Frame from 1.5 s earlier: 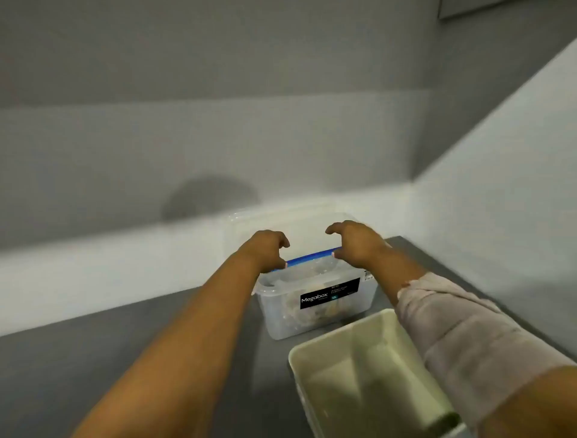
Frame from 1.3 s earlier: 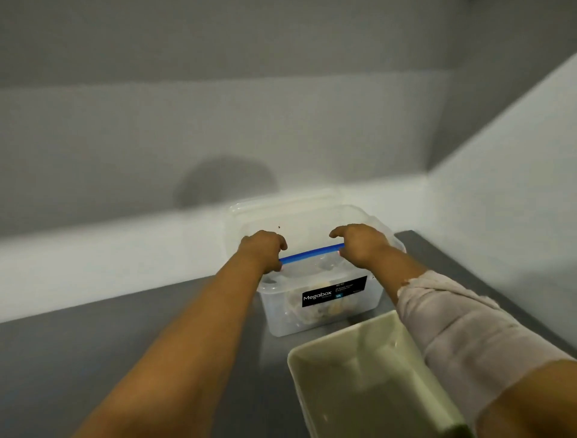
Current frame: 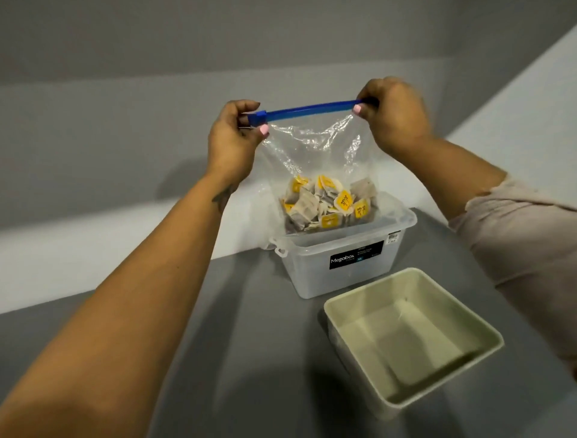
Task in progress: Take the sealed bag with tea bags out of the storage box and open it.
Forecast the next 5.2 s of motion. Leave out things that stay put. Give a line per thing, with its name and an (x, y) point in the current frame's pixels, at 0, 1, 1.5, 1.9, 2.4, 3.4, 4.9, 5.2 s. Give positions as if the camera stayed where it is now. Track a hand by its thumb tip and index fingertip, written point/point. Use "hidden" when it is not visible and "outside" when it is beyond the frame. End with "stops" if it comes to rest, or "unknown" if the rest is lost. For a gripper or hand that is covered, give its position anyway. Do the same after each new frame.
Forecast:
clear zip bag of tea bags with blue seal: (320, 176) (265, 327) (260, 330) (264, 327) (267, 320) (265, 343) (272, 349) (265, 334)
left hand: (264, 128)/(257, 107) (217, 278)/(218, 271) (223, 272)/(224, 270) (221, 270)/(224, 270) (224, 265)/(226, 267) (249, 274)/(246, 287) (247, 285)/(261, 289) (240, 285)/(251, 280)
right hand: (354, 100)/(356, 97) (287, 282)/(289, 282) (216, 269)/(225, 265) (241, 272)/(246, 272) (302, 285)/(306, 285) (271, 317)/(271, 313) (280, 289)/(277, 301) (277, 311)/(278, 313)

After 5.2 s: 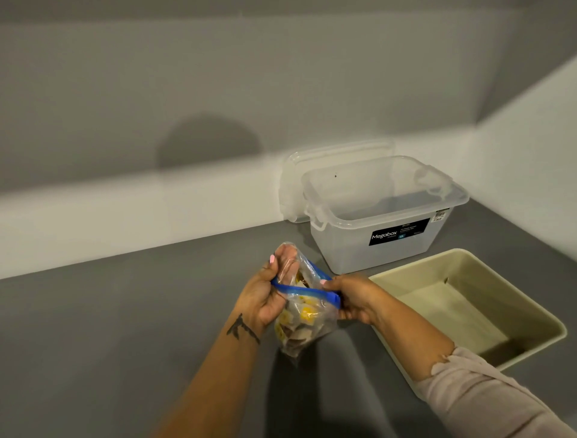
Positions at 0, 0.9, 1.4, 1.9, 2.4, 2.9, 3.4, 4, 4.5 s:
clear zip bag of tea bags with blue seal: (305, 309) (307, 320) (294, 307) (295, 317) (300, 325) (299, 335) (297, 333) (303, 336) (308, 331)
left hand: (279, 257)/(291, 253) (294, 293)/(298, 264) (268, 282)/(270, 292) (308, 273)/(302, 273) (286, 267)/(298, 264) (287, 288)/(288, 272) (275, 273)/(280, 277) (288, 283)/(280, 271) (269, 295)/(292, 270)
right hand: (318, 286)/(318, 288) (298, 271)/(289, 272) (305, 240)/(321, 239) (322, 281)/(330, 257) (329, 275)/(323, 270) (320, 290)/(322, 292) (315, 281)/(311, 280) (301, 284)/(315, 271) (338, 291)/(322, 271)

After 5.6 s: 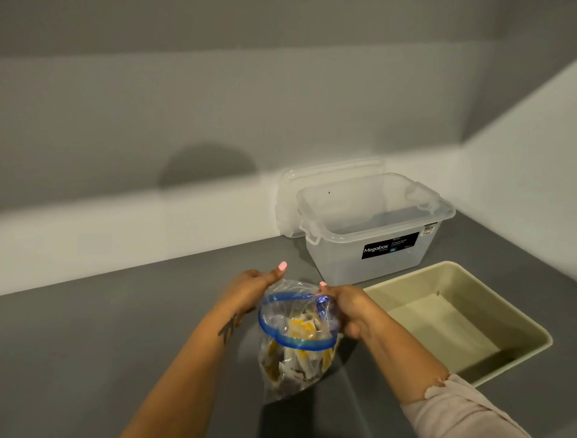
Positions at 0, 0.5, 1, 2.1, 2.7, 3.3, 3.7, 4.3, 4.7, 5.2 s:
clear zip bag of tea bags with blue seal: (298, 341) (289, 327) (300, 327) (285, 350) (286, 345) (297, 352) (295, 356) (292, 353) (292, 345) (292, 342)
left hand: (286, 265)/(277, 284) (277, 287)/(269, 299) (271, 293)/(280, 306) (296, 308)/(277, 277) (278, 314)/(263, 295) (280, 298)/(290, 319) (270, 300)/(281, 300) (279, 302)/(269, 332) (256, 314)/(251, 299) (275, 316)/(287, 305)
right hand: (317, 286)/(311, 299) (324, 303)/(312, 309) (330, 307)/(319, 313) (308, 299)/(318, 271) (295, 290)/(295, 299) (312, 295)/(308, 308) (311, 304)/(305, 320) (317, 308)/(309, 321) (327, 309)/(319, 322) (297, 318)/(299, 309)

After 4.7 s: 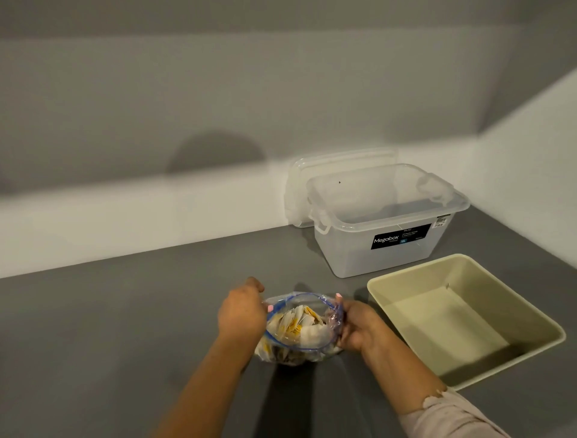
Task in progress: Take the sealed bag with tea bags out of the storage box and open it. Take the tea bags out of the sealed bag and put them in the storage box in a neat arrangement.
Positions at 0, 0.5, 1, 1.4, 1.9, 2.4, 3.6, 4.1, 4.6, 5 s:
tea bag with yellow tag: hidden hidden hidden hidden hidden hidden (271, 270) (271, 280) (271, 271) (295, 264)
tea bag with yellow tag: hidden hidden hidden hidden hidden hidden hidden hidden (299, 298) (309, 278)
left hand: (264, 300)/(259, 285) (283, 303)/(294, 292) (280, 334)/(286, 288) (288, 337)/(285, 296) (270, 300)/(278, 282) (264, 298)/(269, 280) (268, 267)/(272, 262) (266, 277)/(269, 272) (266, 269)/(271, 265) (293, 267)/(302, 268)
right hand: (334, 298)/(327, 310) (305, 305)/(307, 296) (315, 330)/(310, 294) (323, 316)/(311, 294) (305, 301)/(301, 294) (283, 315)/(279, 313) (290, 285)/(289, 286) (294, 301)/(288, 301) (301, 290)/(300, 292) (313, 278)/(306, 262)

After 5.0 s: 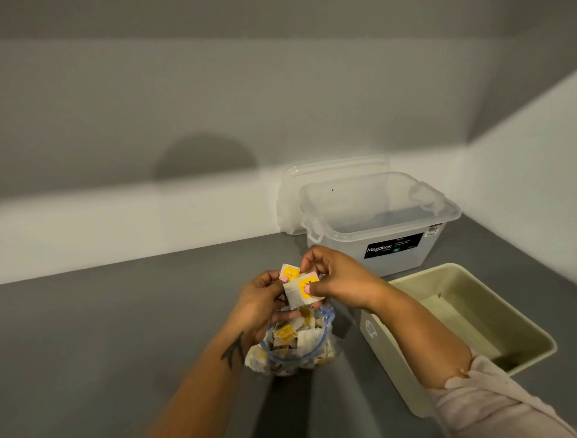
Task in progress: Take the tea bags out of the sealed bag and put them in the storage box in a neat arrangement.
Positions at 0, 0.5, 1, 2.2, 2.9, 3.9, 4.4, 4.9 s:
tea bag with yellow tag: (289, 275) (320, 265) (363, 266) (376, 276) (373, 275) (395, 293) (381, 324) (380, 324)
tea bag with yellow tag: (304, 290) (340, 271) (401, 268) (385, 318) (381, 316) stops
left hand: (288, 278)/(296, 279) (331, 275)/(328, 266) (357, 263)/(366, 263) (369, 272)/(374, 271) (367, 272)/(372, 269) (372, 284)/(374, 268) (370, 298)/(368, 275) (371, 303)/(370, 278)
right hand: (308, 290)/(301, 274) (341, 268)/(343, 253) (405, 262)/(406, 261) (390, 299)/(381, 297) (382, 299)/(377, 298) (393, 284)/(396, 282) (385, 308)/(377, 305) (386, 309)/(377, 304)

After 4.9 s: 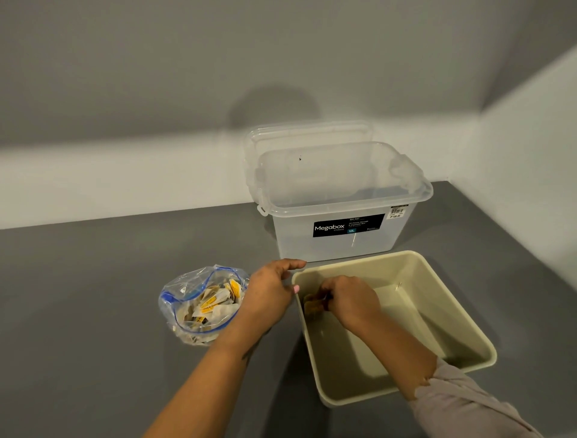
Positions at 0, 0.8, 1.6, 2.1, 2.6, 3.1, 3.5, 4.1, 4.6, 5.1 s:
tea bag with yellow tag: hidden hidden hidden (198, 284) (176, 262) (190, 251) (191, 251) (196, 248) (238, 244) (290, 243)
tea bag with yellow tag: hidden hidden hidden hidden hidden (203, 312) (203, 309) (183, 263) (238, 260) (302, 252)
left hand: (297, 286)/(303, 259) (207, 253)/(216, 239) (190, 257)/(200, 247) (194, 249)/(206, 244) (177, 257)/(201, 252) (179, 245)/(186, 231) (181, 247)/(187, 235) (187, 244)/(191, 233) (228, 235)/(246, 240) (285, 243)/(294, 237)
right hand: (323, 293)/(316, 287) (250, 263)/(249, 259) (209, 293)/(212, 291) (192, 271)/(190, 270) (188, 242)/(182, 238) (202, 306)/(202, 296) (205, 287)/(209, 294) (193, 249)/(188, 256) (249, 257)/(239, 237) (309, 249)/(308, 241)

